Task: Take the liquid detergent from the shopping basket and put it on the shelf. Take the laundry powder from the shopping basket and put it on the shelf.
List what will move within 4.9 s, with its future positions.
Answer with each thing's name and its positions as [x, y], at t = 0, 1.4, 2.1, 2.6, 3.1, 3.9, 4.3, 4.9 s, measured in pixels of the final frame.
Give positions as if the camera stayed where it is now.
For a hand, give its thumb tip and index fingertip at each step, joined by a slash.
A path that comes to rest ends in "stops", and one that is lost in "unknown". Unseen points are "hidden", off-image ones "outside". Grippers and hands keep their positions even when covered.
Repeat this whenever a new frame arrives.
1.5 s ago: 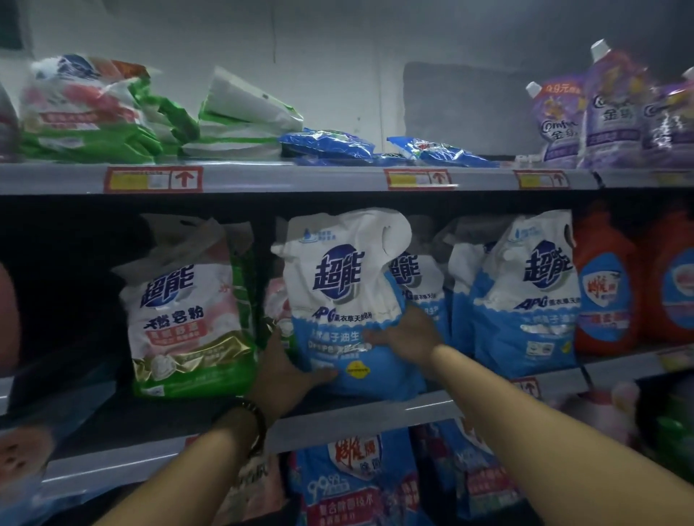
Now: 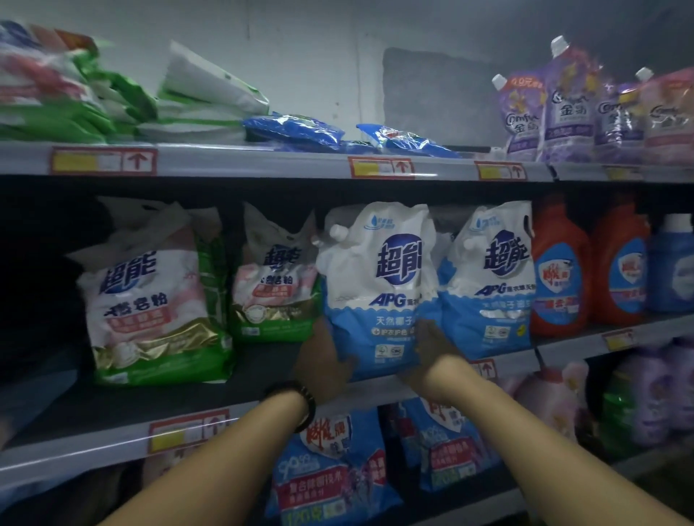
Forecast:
white and green soap powder bag: [154, 302] [175, 303] [175, 295] [179, 292] [178, 285] stops
left hand: [357, 353]/[335, 312] [146, 376]/[108, 337] [131, 372]/[125, 304] [131, 376]/[133, 305] outside outside outside outside
right hand: [399, 368]/[418, 330] [183, 286]/[196, 283] [167, 379]/[178, 304] [161, 385]/[178, 314] outside outside outside outside

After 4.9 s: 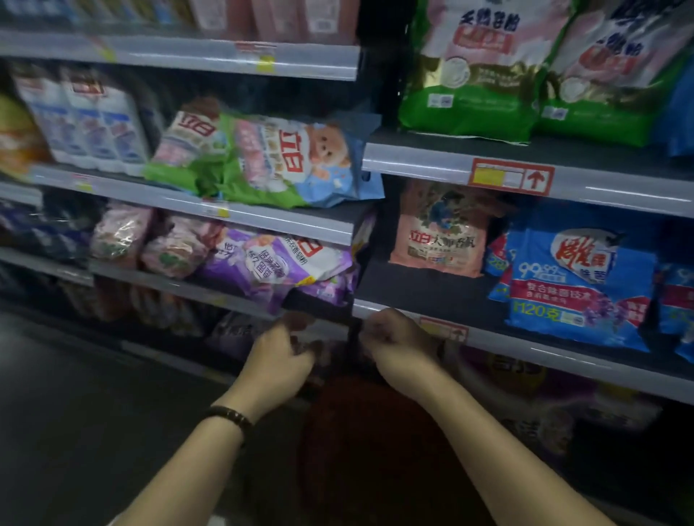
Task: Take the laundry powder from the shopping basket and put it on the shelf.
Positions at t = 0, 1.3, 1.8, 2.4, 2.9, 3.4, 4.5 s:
purple laundry powder bag: [284, 264] [289, 256] [303, 265] [311, 262] [309, 263] [302, 265] [301, 277]
left hand: [317, 347]/[315, 326] [274, 301]/[265, 297] [288, 308]/[274, 286] [310, 305]/[288, 278] [306, 314]/[288, 280] [292, 324]/[292, 305] [257, 206]/[258, 191]
right hand: [358, 334]/[363, 329] [315, 270]/[314, 278] [347, 250]/[341, 252] [313, 287]/[327, 259] [297, 327]/[310, 282] [295, 305]/[297, 292] [339, 168]/[343, 167]

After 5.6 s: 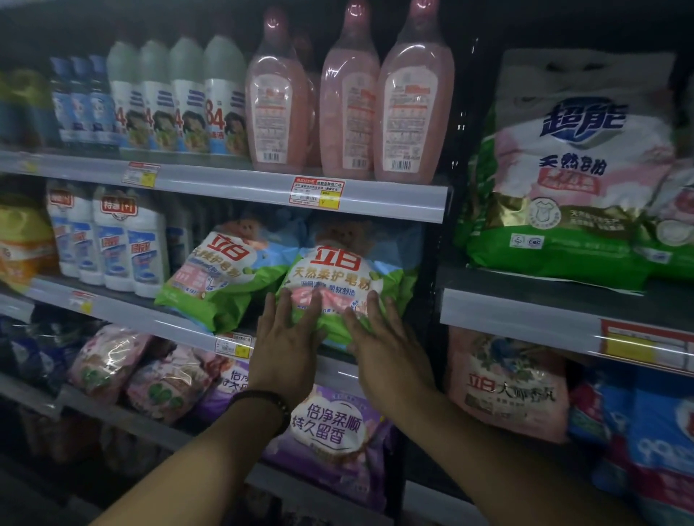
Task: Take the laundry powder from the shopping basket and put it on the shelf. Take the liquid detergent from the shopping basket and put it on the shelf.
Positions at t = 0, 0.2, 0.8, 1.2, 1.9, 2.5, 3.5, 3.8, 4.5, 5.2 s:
green and blue teddy bear powder bag: [342, 280] [339, 279] [341, 282] [351, 298] stops
green and blue teddy bear powder bag: [222, 271] [222, 271] [222, 271] [238, 267] [238, 264] [235, 263] [223, 256] stops
left hand: [317, 326]/[314, 290] [323, 320]/[317, 280] [240, 341]/[244, 313] [194, 317]/[197, 283] [223, 309]/[219, 277] [229, 311]/[226, 284] [297, 224]/[293, 232] [382, 124]/[366, 106] [421, 152]/[395, 110] [426, 170]/[410, 147]
right hand: [366, 352]/[348, 299] [358, 340]/[345, 292] [297, 373]/[311, 318] [207, 353]/[201, 286] [227, 264]/[255, 284] [251, 268]/[257, 269] [323, 170]/[327, 177] [458, 54]/[471, 55] [419, 88]/[478, 73] [423, 121]/[452, 109]

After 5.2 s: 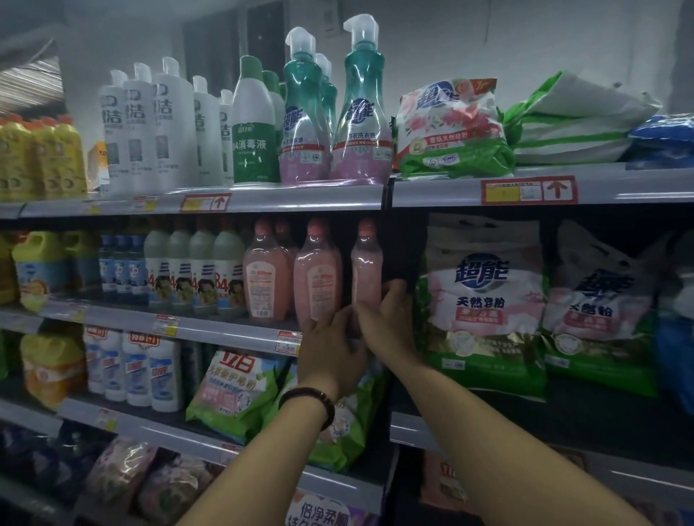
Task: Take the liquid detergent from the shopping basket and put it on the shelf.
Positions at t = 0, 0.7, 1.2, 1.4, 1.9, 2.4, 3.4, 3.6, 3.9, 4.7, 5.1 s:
left hand: [365, 335]/[356, 311] [371, 340]/[354, 319] [319, 308]/[285, 292] [331, 308]/[303, 302] [337, 301]/[304, 306] [334, 310]/[307, 308] [346, 317]/[313, 313] [332, 316]/[306, 305] [282, 310]/[247, 294] [288, 294]/[258, 284] [277, 292]/[260, 279]
right hand: [360, 302]/[380, 289] [338, 296]/[391, 286] [347, 296]/[387, 287] [346, 295]/[387, 287] [344, 310]/[380, 294] [341, 310]/[380, 293] [347, 310]/[378, 295] [344, 316]/[378, 295] stops

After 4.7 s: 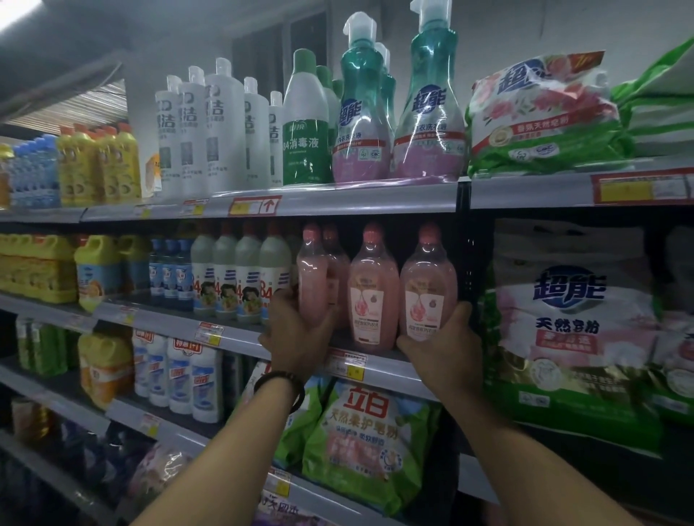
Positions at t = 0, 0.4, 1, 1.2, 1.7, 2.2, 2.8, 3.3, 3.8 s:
pink detergent bottle: [312, 282] [326, 286] [327, 284] [324, 284] stops
left hand: [339, 307]/[306, 294] [328, 304]/[308, 288] [352, 319]/[305, 284] [334, 331]/[310, 286] [341, 319]/[298, 285] [353, 317]/[316, 282] [394, 316]/[349, 288] [386, 324]/[347, 299] [417, 341]/[392, 317]
right hand: [398, 338]/[442, 316] [398, 338]/[443, 317] [397, 338]/[442, 316] [397, 337]/[442, 315] [397, 337]/[442, 314] [398, 337]/[442, 314] [404, 341]/[435, 310] [399, 344]/[431, 314] [471, 329]/[483, 307]

